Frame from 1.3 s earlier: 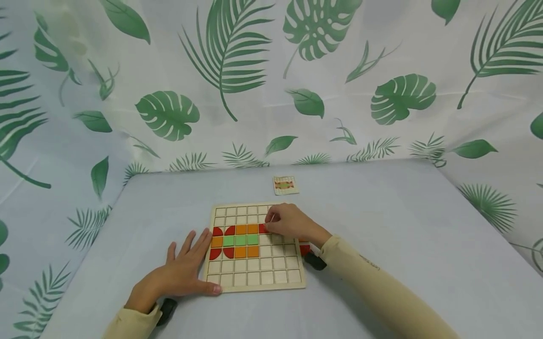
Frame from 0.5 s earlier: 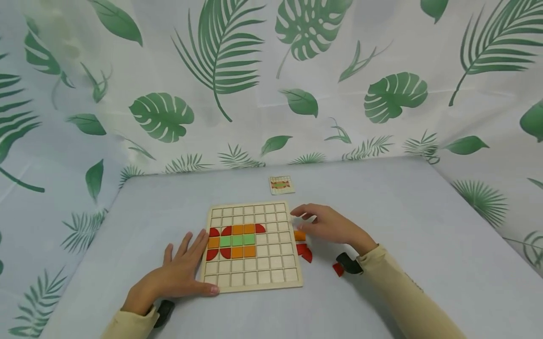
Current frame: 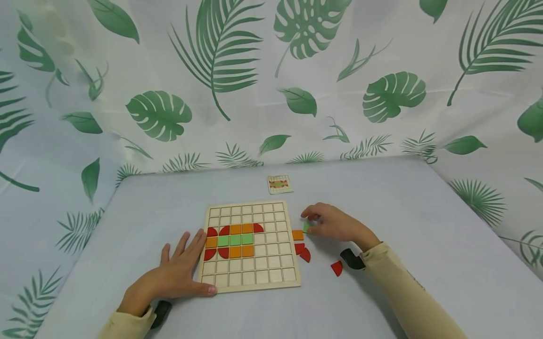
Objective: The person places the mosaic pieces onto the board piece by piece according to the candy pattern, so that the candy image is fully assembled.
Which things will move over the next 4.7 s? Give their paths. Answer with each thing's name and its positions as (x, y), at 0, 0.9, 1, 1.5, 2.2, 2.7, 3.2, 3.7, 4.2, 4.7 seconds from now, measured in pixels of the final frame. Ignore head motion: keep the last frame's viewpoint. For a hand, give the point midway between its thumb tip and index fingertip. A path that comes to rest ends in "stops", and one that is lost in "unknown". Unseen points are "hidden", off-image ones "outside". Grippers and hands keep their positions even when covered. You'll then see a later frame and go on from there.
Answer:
green square tile: (306, 227) (308, 228) (308, 228) (303, 226) (276, 227) (262, 232) (259, 237) stops
right hand: (314, 225) (318, 228) (318, 227) (313, 222) (288, 224) (276, 229) (271, 234) stops

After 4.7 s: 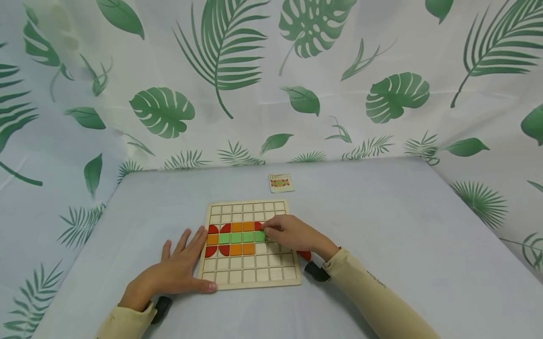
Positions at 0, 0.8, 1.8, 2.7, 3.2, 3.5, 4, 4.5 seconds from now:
red quarter-circle tile: (337, 268) (337, 268) (337, 269) (328, 258) (303, 243) (292, 238) (270, 236) (263, 243)
right hand: (273, 229) (300, 224) (339, 261) (339, 255) (317, 241) (304, 237) (283, 233) (276, 239)

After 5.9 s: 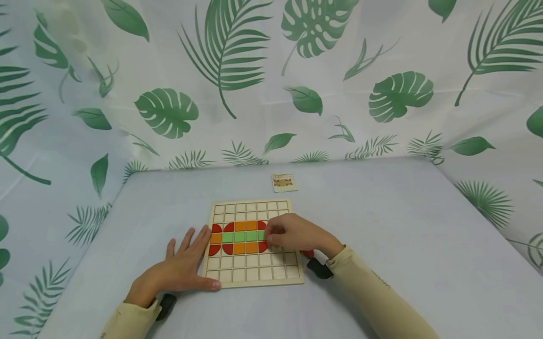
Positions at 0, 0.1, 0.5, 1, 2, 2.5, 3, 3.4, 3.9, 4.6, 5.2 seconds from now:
red quarter-circle tile: (303, 247) (303, 247) (303, 247) (303, 247) (303, 246) (305, 242) (301, 230) (291, 220) (278, 216) (280, 217) (276, 214)
right hand: (278, 240) (280, 237) (298, 228) (311, 231) (313, 249) (313, 239) (307, 226) (297, 218) (286, 215) stops

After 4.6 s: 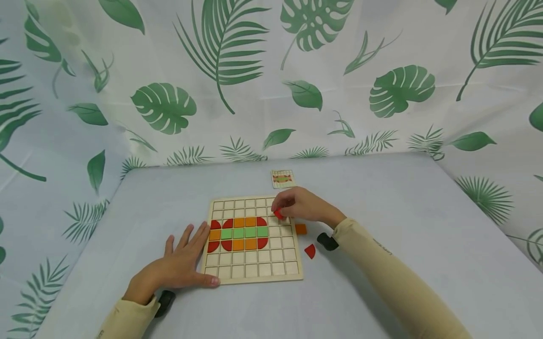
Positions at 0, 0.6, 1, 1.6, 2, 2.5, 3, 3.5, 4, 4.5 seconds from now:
right hand: (287, 212) (286, 214) (284, 217) (282, 218) (282, 219) (283, 215) (297, 214) (311, 221) (311, 230) (313, 225)

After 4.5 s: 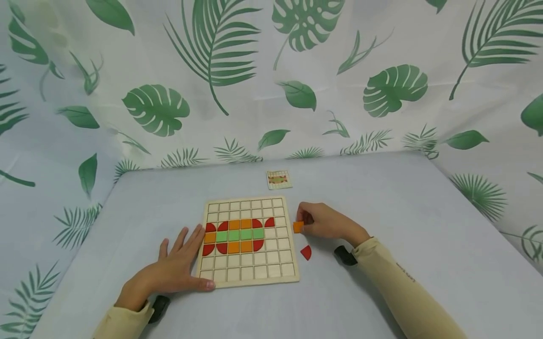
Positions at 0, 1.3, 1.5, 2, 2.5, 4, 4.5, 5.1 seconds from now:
orange square tile: (299, 227) (271, 224) (270, 228) stops
red quarter-circle tile: (306, 252) (306, 252) (306, 252) (306, 252) (306, 252) (306, 253) (305, 240) (301, 234)
right hand: (309, 226) (286, 224) (283, 226) (283, 227) (281, 229) (309, 246) (314, 245) (310, 236)

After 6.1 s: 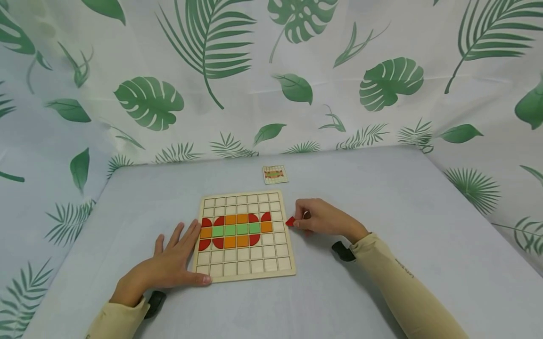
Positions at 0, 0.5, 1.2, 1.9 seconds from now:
red quarter-circle tile: (291, 222) (290, 223) (275, 225) (268, 235)
right hand: (306, 224) (300, 225) (286, 225) (279, 233)

